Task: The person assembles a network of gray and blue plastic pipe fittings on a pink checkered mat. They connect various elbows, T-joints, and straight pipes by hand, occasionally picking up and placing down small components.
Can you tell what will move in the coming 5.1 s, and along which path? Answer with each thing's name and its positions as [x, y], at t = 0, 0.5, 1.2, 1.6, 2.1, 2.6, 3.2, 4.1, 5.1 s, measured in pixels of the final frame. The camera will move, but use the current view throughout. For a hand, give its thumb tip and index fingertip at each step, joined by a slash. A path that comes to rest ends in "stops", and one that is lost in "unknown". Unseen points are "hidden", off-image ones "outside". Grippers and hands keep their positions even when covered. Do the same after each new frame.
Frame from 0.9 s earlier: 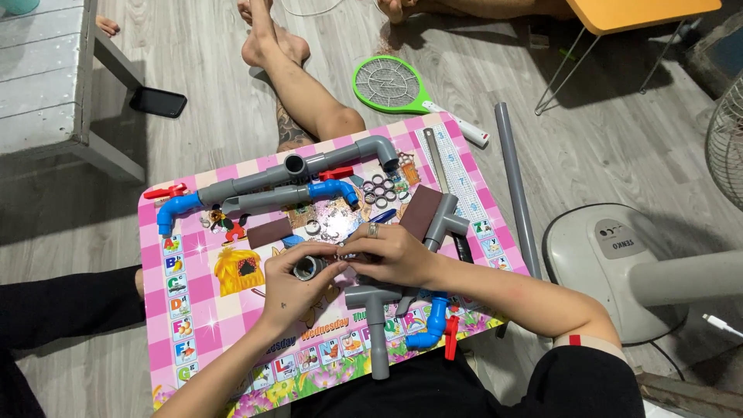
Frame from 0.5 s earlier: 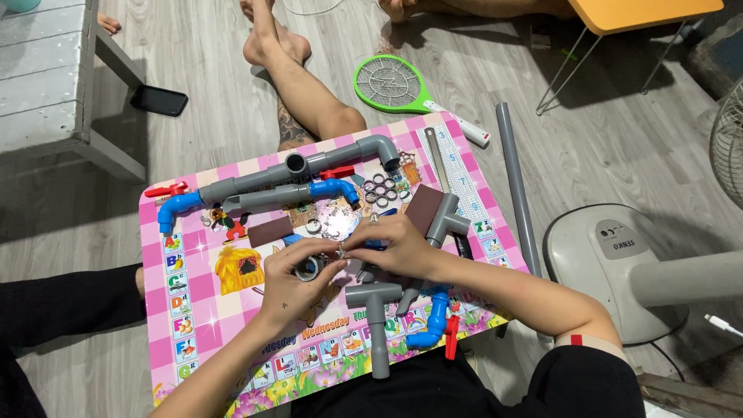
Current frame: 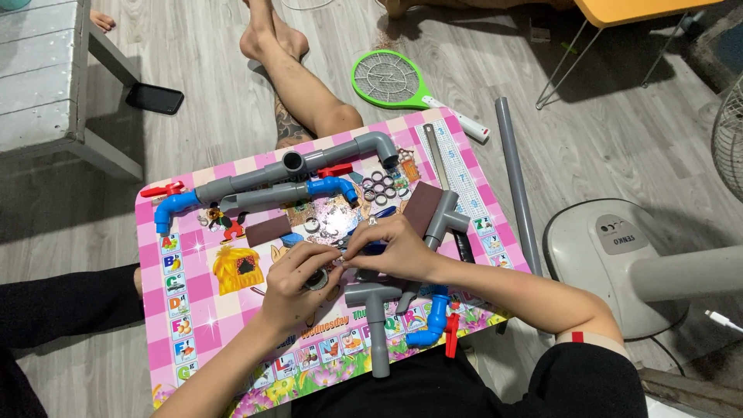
short gray pipe fitting: [315, 279] [316, 285] [262, 248] [284, 240] [288, 239] [300, 240] [306, 241] [306, 244] [305, 247]
blue-handled cutters: [374, 226] [374, 226] [328, 246] [330, 239] [338, 234] [319, 237] [322, 235] [319, 239] [317, 242]
left hand: [343, 263]/[340, 255] [341, 265]/[340, 257] [291, 229]/[266, 206] [298, 239]/[274, 228] [304, 242]/[283, 224] [307, 250]/[297, 225] [308, 251]/[300, 225] [310, 253]/[302, 226] [304, 249]/[300, 226]
right hand: [346, 263]/[345, 259] [344, 268]/[342, 249] [341, 256]/[342, 238] [349, 247]/[342, 227] [347, 240]/[337, 217] [334, 239]/[321, 215] [336, 239]/[324, 219] [333, 239]/[321, 217] [332, 245]/[320, 223]

